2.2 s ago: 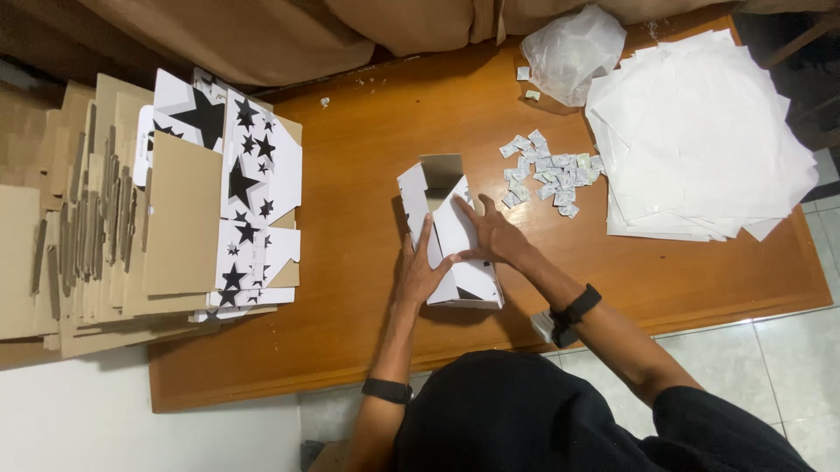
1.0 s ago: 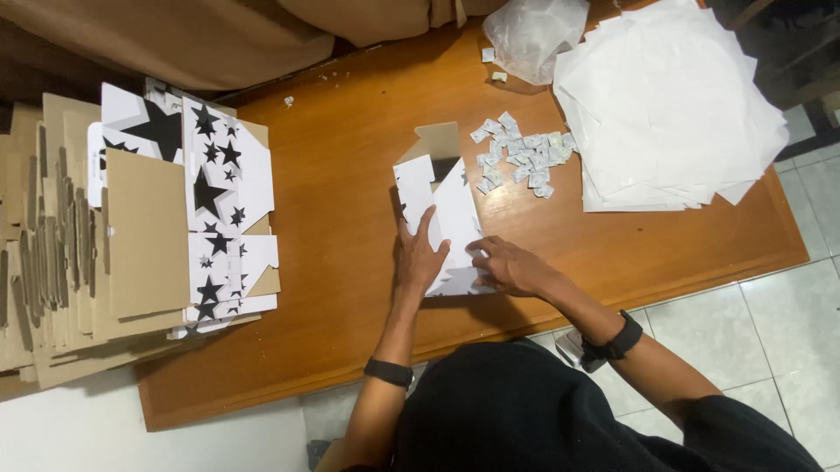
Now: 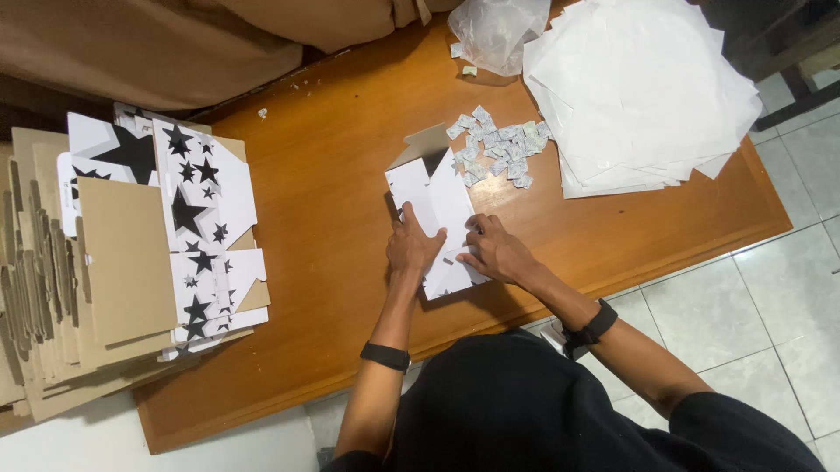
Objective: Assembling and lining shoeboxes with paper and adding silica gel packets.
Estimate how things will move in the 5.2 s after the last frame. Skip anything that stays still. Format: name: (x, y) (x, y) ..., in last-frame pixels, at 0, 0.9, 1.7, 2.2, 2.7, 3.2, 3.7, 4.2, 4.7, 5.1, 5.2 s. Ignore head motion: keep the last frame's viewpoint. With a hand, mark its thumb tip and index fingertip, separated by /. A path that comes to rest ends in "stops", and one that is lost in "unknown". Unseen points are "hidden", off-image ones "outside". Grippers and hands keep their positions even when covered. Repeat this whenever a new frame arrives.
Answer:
white shoebox with black stars: (437, 223) (440, 222) (431, 227) (433, 231) (436, 229) (434, 229) (431, 235) (387, 218) (401, 237) stops
left hand: (445, 232)/(406, 203) (439, 235)/(403, 202) (441, 222)/(401, 204) (432, 217)/(404, 189) (429, 216)/(406, 191) (433, 217)/(401, 194) (411, 219)/(376, 198) (371, 258)/(299, 256) (393, 300)/(347, 282) (353, 270)/(336, 262) (349, 269)/(334, 260)
right hand: (460, 259)/(470, 246) (462, 255)/(476, 246) (450, 209)/(458, 180) (425, 165)/(404, 157) (453, 196)/(425, 193) (451, 199)/(455, 177) (470, 211)/(481, 196) (447, 219)/(456, 197) (444, 225)/(446, 187) stops

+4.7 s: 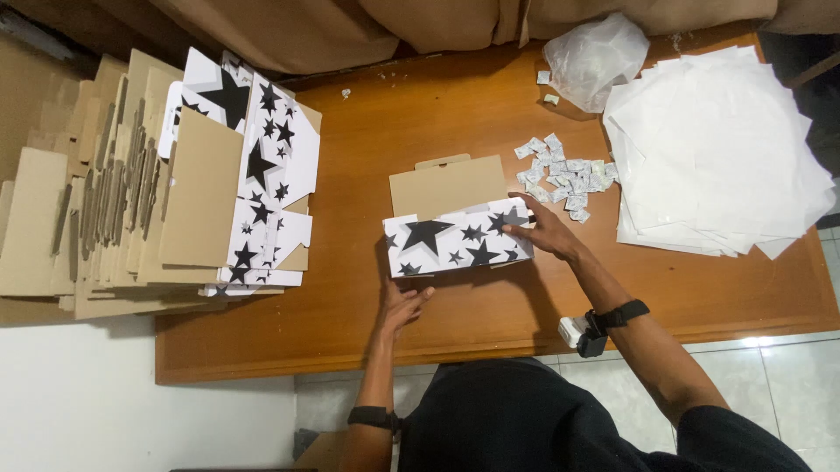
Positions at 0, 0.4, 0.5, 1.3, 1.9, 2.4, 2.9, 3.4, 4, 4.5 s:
white shoebox with black stars: (457, 233) (461, 228) (456, 229) (452, 215) (451, 219) (457, 216) (469, 226) (487, 224) stops
white lining paper sheet: (713, 151) (713, 151) (713, 151) (713, 151) (713, 151) (713, 151) (713, 151) (713, 151) (713, 151) (731, 143)
left hand: (435, 292)/(391, 265) (408, 253)/(390, 242) (407, 250)/(390, 239) (422, 274)/(385, 249) (418, 271)/(402, 256) (423, 273)/(407, 256) (432, 279)/(418, 261) (581, 270)/(564, 234) (736, 216)/(707, 189) (734, 174)/(709, 157)
right hand: (505, 231)/(513, 196) (510, 226)/(517, 195) (510, 226)/(515, 192) (515, 265)/(522, 215) (505, 255)/(521, 221) (511, 257)/(528, 223) (523, 274)/(541, 241) (650, 268)/(677, 242) (788, 226)/(803, 209) (813, 179)/(833, 167)

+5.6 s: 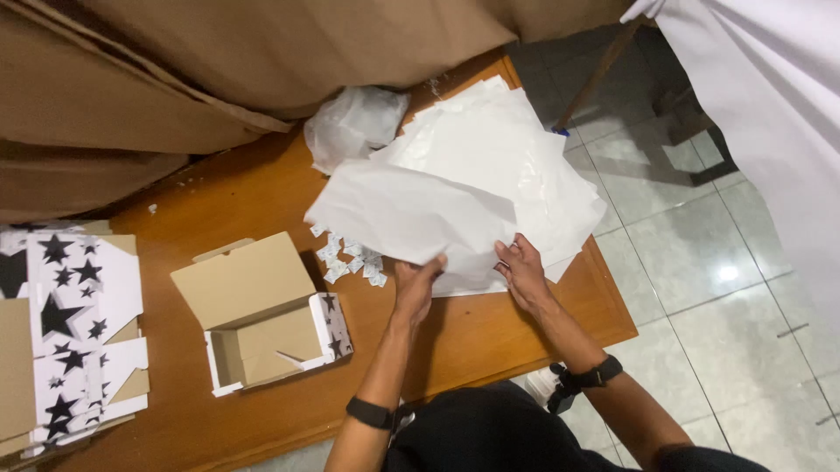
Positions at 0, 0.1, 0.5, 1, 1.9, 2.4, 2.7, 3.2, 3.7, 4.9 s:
white lining paper sheet: (417, 220) (418, 228) (409, 288) (320, 324) (277, 327) (276, 329) (272, 331) (246, 344) (264, 335) (288, 339)
left hand: (443, 259)/(433, 244) (425, 271)/(409, 247) (235, 310)/(303, 273) (221, 348)/(222, 340) (200, 369)/(200, 365) (199, 375)/(199, 385) (194, 380)/(195, 390) (172, 382)/(164, 380) (234, 368)/(230, 345) (271, 362)/(260, 329)
right hand: (499, 244)/(499, 242) (498, 252)/(495, 233) (485, 301)/(480, 287) (383, 323)/(386, 319) (325, 319)/(343, 310) (329, 308)/(339, 302) (328, 307)/(339, 301) (285, 322)/(291, 300) (274, 338)/(257, 325) (303, 335)/(289, 321)

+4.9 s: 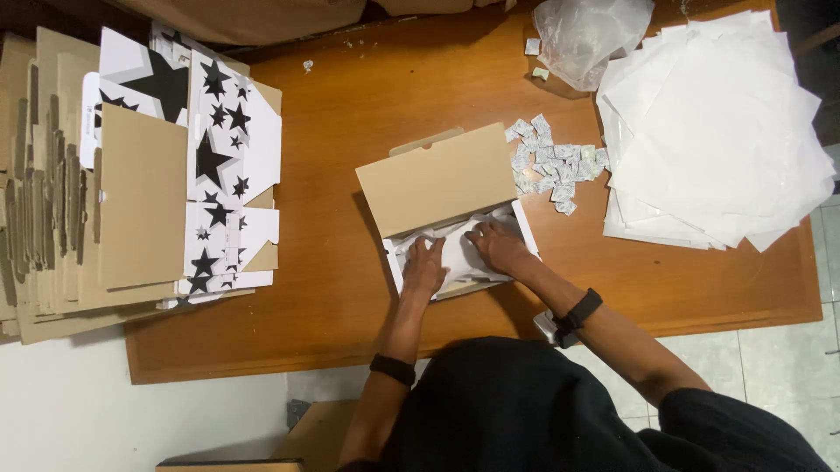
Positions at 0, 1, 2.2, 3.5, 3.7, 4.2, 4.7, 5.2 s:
small silica gel packet: hidden hidden hidden (587, 191) (573, 196) (583, 196) (565, 216) (455, 245)
left hand: (447, 273)/(440, 235) (449, 259)/(448, 254) (437, 285)/(429, 237) (598, 209)/(578, 187) (586, 208)/(566, 186) (599, 194)/(588, 188) (579, 220)/(573, 210) (453, 262)/(449, 253)
right hand: (484, 252)/(467, 234) (470, 251)/(474, 242) (493, 243)/(480, 215) (613, 200)/(610, 177) (607, 198)/(601, 175) (616, 185)/(609, 180) (595, 216)/(588, 205) (468, 262)/(463, 239)

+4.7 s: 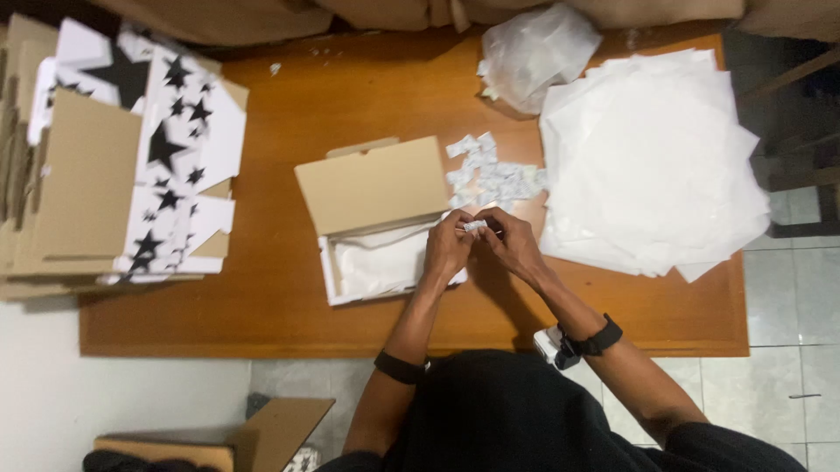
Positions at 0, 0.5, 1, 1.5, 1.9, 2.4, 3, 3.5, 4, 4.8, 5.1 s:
white shoebox with black stars: (381, 228) (381, 228) (381, 228) (378, 217) (371, 220) (374, 247) (374, 244) (377, 244) stops
small silica gel packet: (474, 227) (372, 244) (370, 247) (370, 247) (370, 247) hidden hidden hidden hidden hidden hidden
left hand: (474, 231)/(471, 220) (358, 258)/(356, 249) (308, 276)/(308, 273) (295, 209)/(276, 193) (248, 203)/(278, 199) (285, 263)/(281, 250) (335, 297)/(333, 277) (335, 297)/(339, 289) (345, 307)/(348, 296) (353, 303)/(352, 300) (353, 303)/(353, 300)
right hand: (483, 227)/(479, 216) (367, 260)/(364, 237) (382, 267)/(384, 254) (412, 198)/(431, 172) (425, 172)/(422, 178) (412, 227)/(423, 222) (367, 294)/(366, 273) (389, 291)/(367, 282) (376, 305)/(363, 297) (386, 301)/(366, 289) (376, 296)/(368, 289)

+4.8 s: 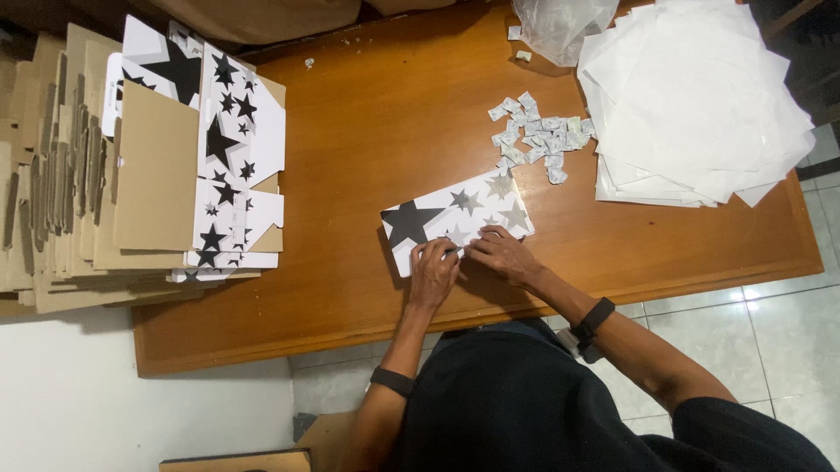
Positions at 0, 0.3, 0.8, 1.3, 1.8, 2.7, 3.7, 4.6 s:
white shoebox with black stars: (457, 220) (454, 221) (474, 220) (456, 234) (466, 277) outside hidden hidden
left hand: (457, 263)/(456, 259) (456, 264)/(456, 260) (511, 270)/(505, 269) (541, 263)/(506, 254) (512, 315)/(481, 322) outside unknown
right hand: (488, 258)/(467, 248) (478, 253)/(470, 246) (542, 177)/(535, 164) (521, 196)/(500, 176) (520, 259)/(496, 238) outside unknown

